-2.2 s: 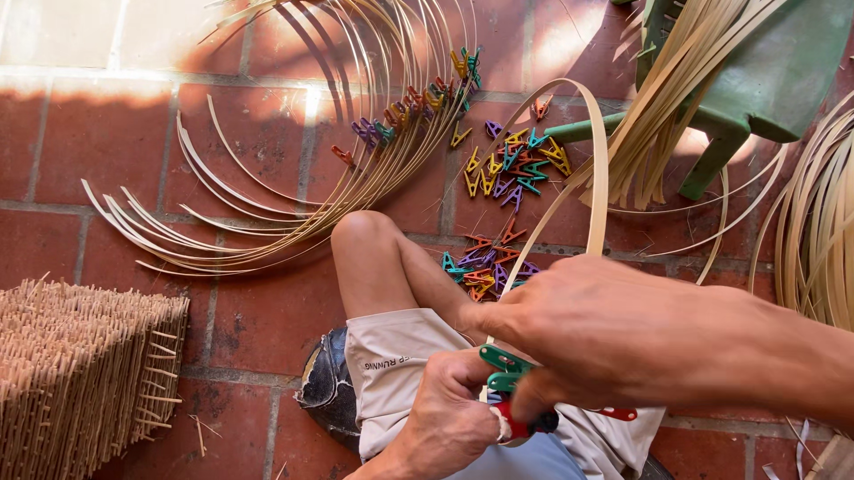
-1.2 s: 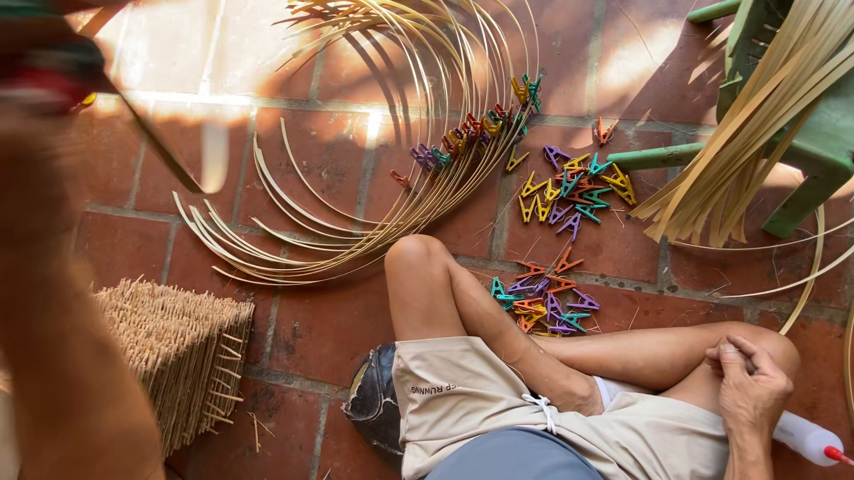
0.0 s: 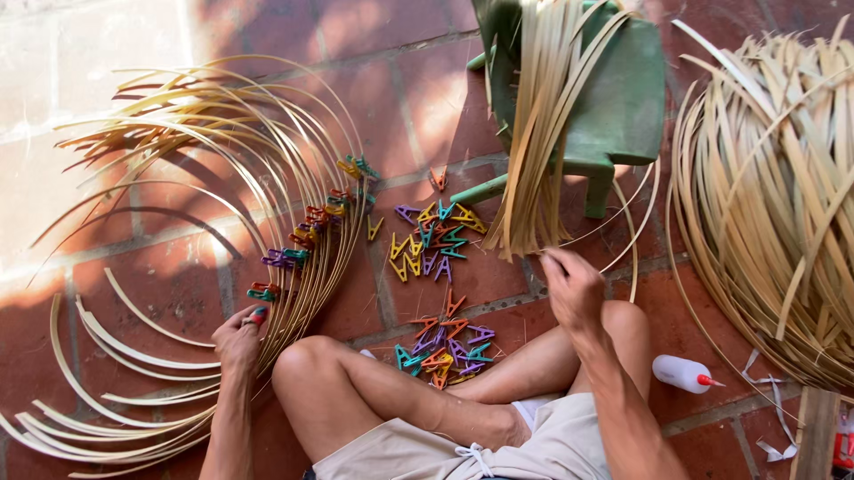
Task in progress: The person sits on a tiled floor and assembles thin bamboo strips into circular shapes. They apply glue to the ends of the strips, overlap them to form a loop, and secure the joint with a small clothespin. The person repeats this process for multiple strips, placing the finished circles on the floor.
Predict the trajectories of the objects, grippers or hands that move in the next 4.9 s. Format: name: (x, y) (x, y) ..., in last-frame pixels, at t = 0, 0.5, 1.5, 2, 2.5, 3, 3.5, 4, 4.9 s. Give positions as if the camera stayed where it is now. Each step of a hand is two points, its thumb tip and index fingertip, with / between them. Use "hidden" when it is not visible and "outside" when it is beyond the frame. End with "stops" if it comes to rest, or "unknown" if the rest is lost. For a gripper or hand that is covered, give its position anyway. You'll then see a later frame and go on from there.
thin bamboo strip: hidden hidden (494, 250) (463, 253) (449, 247) (476, 235) (448, 235) (468, 240) (483, 246)
thin bamboo strip: hidden hidden (458, 251) (58, 102) outside (408, 375) (415, 378) (419, 382) (423, 384)
left hand: (255, 308)/(256, 299) (365, 350)/(364, 329) (366, 143)/(408, 135) (48, 179)/(112, 105) outside outside/(428, 434) outside/(426, 430) (433, 479)/(432, 427) outside/(437, 423)
right hand: (546, 260)/(548, 252) (536, 146)/(538, 155) (530, 397)/(531, 386) (517, 352)/(515, 342) (493, 332)/(497, 335) (486, 269)/(469, 261) (460, 322)/(431, 282) (459, 361)/(439, 351) (465, 358)/(452, 351)

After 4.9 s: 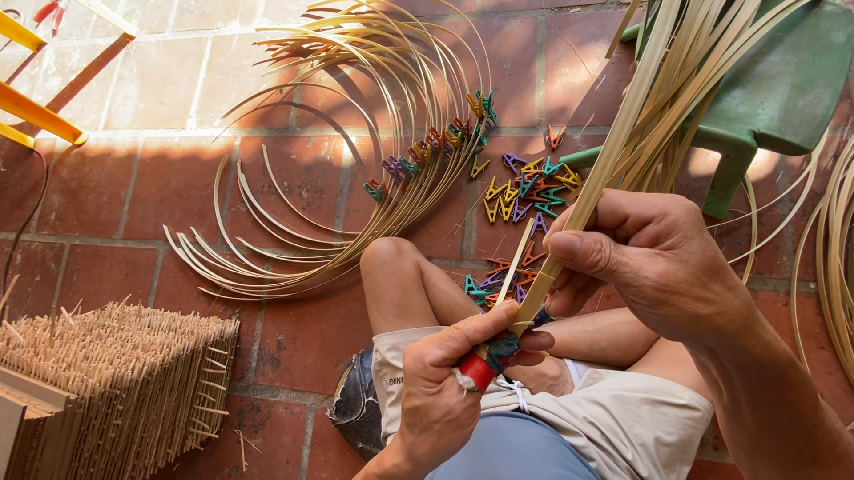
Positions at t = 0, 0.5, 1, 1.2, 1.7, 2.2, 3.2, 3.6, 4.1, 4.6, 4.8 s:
white glue bottle with red cap: (782, 409) (782, 409) (782, 409) (782, 409) (782, 409) (782, 409) (757, 418) (773, 412) (779, 411) (839, 369) (792, 397)
thin bamboo strip: (618, 140) (618, 149) (637, 165) (642, 161) (582, 194) (530, 182) (608, 194) (612, 193) (616, 193) (606, 189) (567, 185)
thin bamboo strip: (514, 264) (514, 266) (527, 281) (538, 277) (548, 290) (573, 341) (547, 294) (539, 298) (539, 298) (542, 288) (548, 297)
left hand: (501, 347)/(516, 302) (509, 346)/(527, 302) (546, 372)/(560, 332) (574, 383)/(573, 344) (577, 433)/(582, 365) (508, 403)/(506, 348) (612, 424)/(611, 358) (607, 420)/(618, 349) (607, 421)/(622, 350) (588, 406)/(594, 343) (565, 395)/(566, 333)
right hand: (565, 242)/(549, 244) (566, 275)/(559, 247) (595, 304)/(593, 279) (601, 325)/(596, 300) (589, 386)/(566, 311) (750, 460)/(786, 473) (723, 457)/(773, 387) (738, 446)/(745, 382) (751, 444)/(737, 395) (809, 391)/(826, 376) (775, 396)/(827, 397)

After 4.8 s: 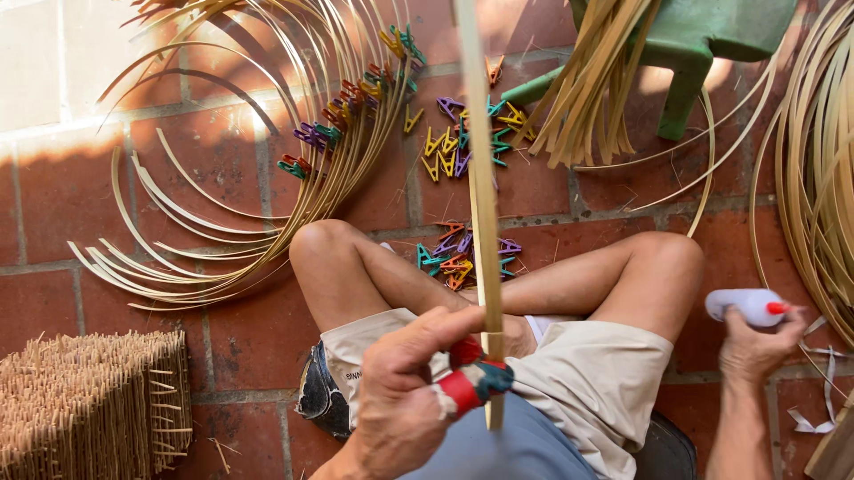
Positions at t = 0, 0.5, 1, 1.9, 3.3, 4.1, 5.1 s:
thin bamboo strip: (478, 133) (457, 137) (430, 103) (413, 144) (433, 97) (448, 90) outside
thin bamboo strip: (476, 272) (495, 294) (448, 251) (453, 233) (410, 275) (402, 252) hidden
purple clothespin: hidden hidden (529, 237) (506, 362) (520, 376) (547, 415) hidden
green clothespin: hidden hidden hidden hidden (553, 178) (352, 408) (282, 224)
left hand: (502, 383)/(497, 313) (477, 383)/(467, 314) (484, 386)/(478, 329) (457, 408)/(447, 345) (465, 416)/(466, 365) (446, 420)/(444, 396) outside
right hand: (730, 304)/(778, 298) (577, 287)/(573, 271) (532, 241)/(536, 218) (585, 273)/(584, 243) (542, 187)/(548, 172) (434, 404)/(347, 315) (700, 310)/(712, 288)

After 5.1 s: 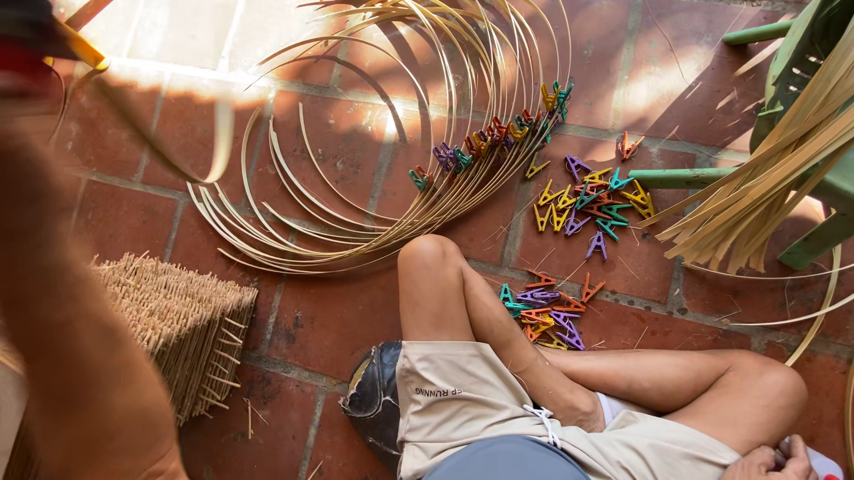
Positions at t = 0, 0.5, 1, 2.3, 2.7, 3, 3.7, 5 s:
thin bamboo strip: (133, 120) (398, 122) (424, 92) hidden hidden hidden hidden hidden
green clothespin: (413, 244) (388, 206) (406, 205) stops
thin bamboo strip: hidden hidden hidden (668, 395) (620, 206) (628, 212) (779, 181) outside
thin bamboo strip: hidden hidden hidden hidden (484, 406) (599, 363) (630, 311) (637, 349)
left hand: (124, 57)/(129, 76) (385, 215)/(385, 211) (395, 234)/(394, 219) (642, 65)/(696, 80) outside (393, 336)/(446, 276) (607, 410)/(620, 358) (630, 440)/(650, 396)
right hand: (776, 456)/(795, 438) (782, 422)/(795, 417) (795, 186)/(806, 196) (710, 456)/(726, 448) (614, 401)/(618, 390) (623, 357)/(627, 354) (694, 313)/(682, 290) (729, 381)/(735, 327)

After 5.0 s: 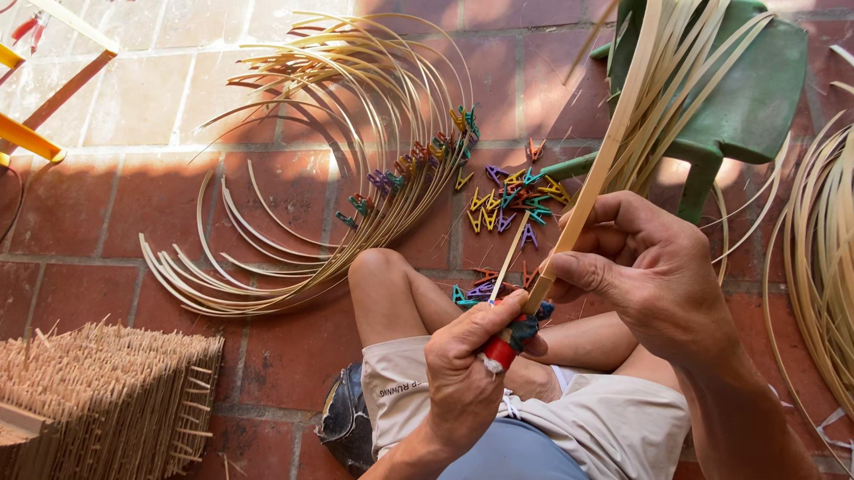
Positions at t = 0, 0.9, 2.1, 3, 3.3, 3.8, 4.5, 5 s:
white glue bottle with red cap: (756, 400) (756, 400) (756, 400) (756, 400) (756, 400) (756, 400) (747, 391) (721, 383)
thin bamboo strip: (618, 127) (602, 144) (613, 204) (539, 198) (542, 195) (510, 190) (569, 197) (584, 187)
thin bamboo strip: (508, 260) (508, 271) (544, 292) hidden hidden (564, 320) (538, 277) (516, 278)
left hand: (520, 335)/(523, 292) (531, 359)/(531, 311) (573, 423)/(595, 367) (560, 377)/(554, 330) (560, 380)/(557, 335) (522, 398)/(518, 345) (571, 391)/(565, 331) (576, 388)/(576, 327)
right hand: (564, 259)/(565, 224) (563, 286)/(565, 216) (602, 392)/(617, 393) (561, 375)/(586, 374) (571, 392)/(594, 385) (712, 406)/(771, 423) (707, 417)/(745, 363) (707, 421)/(700, 355)

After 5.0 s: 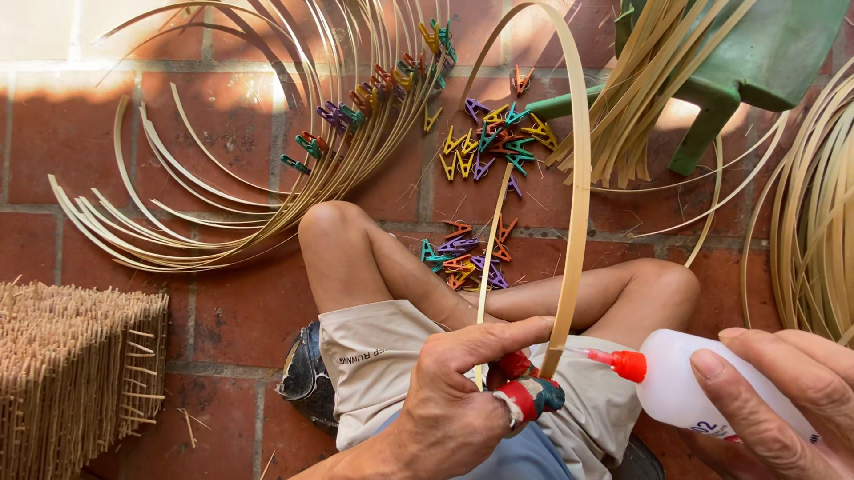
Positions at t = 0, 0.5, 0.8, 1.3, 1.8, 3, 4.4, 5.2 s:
white glue bottle with red cap: (714, 389) (736, 408) (731, 395) (741, 331) (709, 356) (709, 356) (709, 356) hidden
thin bamboo strip: (582, 147) (592, 145) (594, 141) (561, 132) (503, 153) (622, 169) (424, 158) (609, 99)
thin bamboo strip: (488, 260) (484, 259) (484, 255) (495, 252) (521, 280) (495, 271) (492, 285) (492, 243)
orange clothespin: hidden hidden hidden hidden hidden (594, 396) (488, 406) hidden
left hand: (550, 395)/(556, 324) (556, 399)/(564, 325) (554, 398)/(559, 326) (526, 382)/(531, 322) (485, 398)/(489, 343) (542, 420)/(558, 369) (436, 434)/(433, 378) (495, 422)/(505, 400)
right hand: (685, 413)/(695, 358) (708, 418)/(701, 376) (690, 422)/(708, 364) (719, 338)/(767, 333) (648, 355)/(659, 353) (622, 429)/(602, 378) (530, 228)/(531, 224) (432, 402)/(437, 364)

